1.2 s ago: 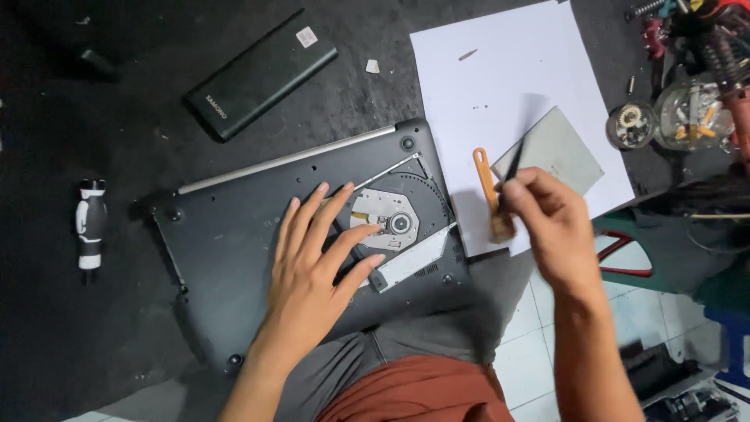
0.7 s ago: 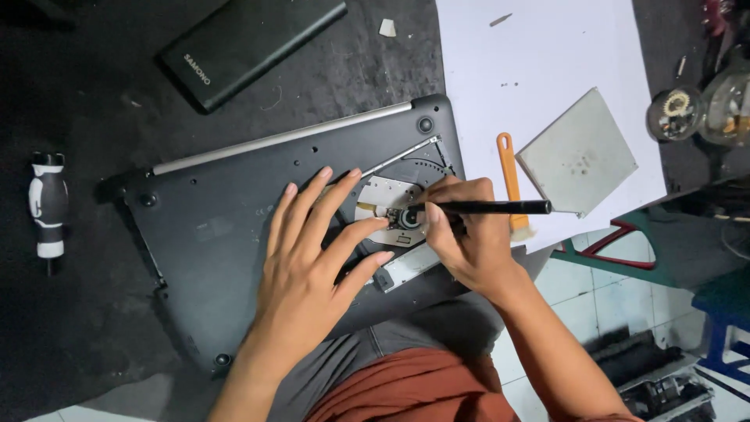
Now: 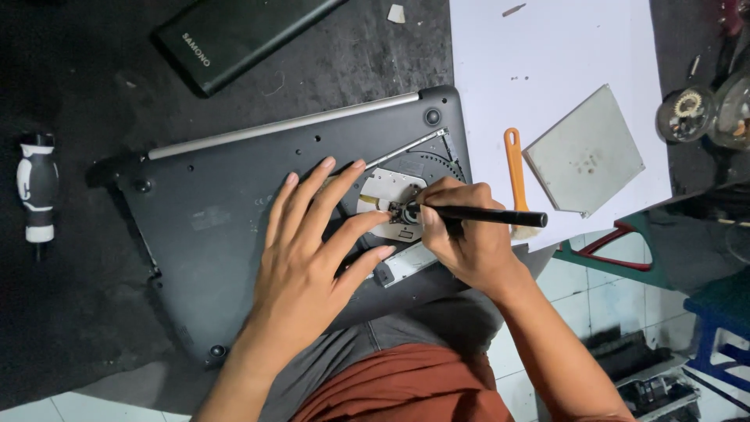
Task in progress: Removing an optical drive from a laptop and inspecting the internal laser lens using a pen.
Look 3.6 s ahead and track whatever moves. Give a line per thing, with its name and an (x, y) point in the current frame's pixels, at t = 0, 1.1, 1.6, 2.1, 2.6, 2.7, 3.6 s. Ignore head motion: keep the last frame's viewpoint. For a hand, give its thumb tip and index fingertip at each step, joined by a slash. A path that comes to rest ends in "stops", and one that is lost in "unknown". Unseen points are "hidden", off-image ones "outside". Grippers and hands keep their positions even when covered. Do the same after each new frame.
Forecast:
black pen: (477, 215) (479, 222) (467, 231) (466, 234) stops
right hand: (424, 209)/(425, 209) (426, 216)/(440, 205) (417, 220)/(424, 209) (418, 222)/(432, 209) (421, 223)/(437, 210) (420, 220)/(429, 212) (420, 223)/(438, 215)

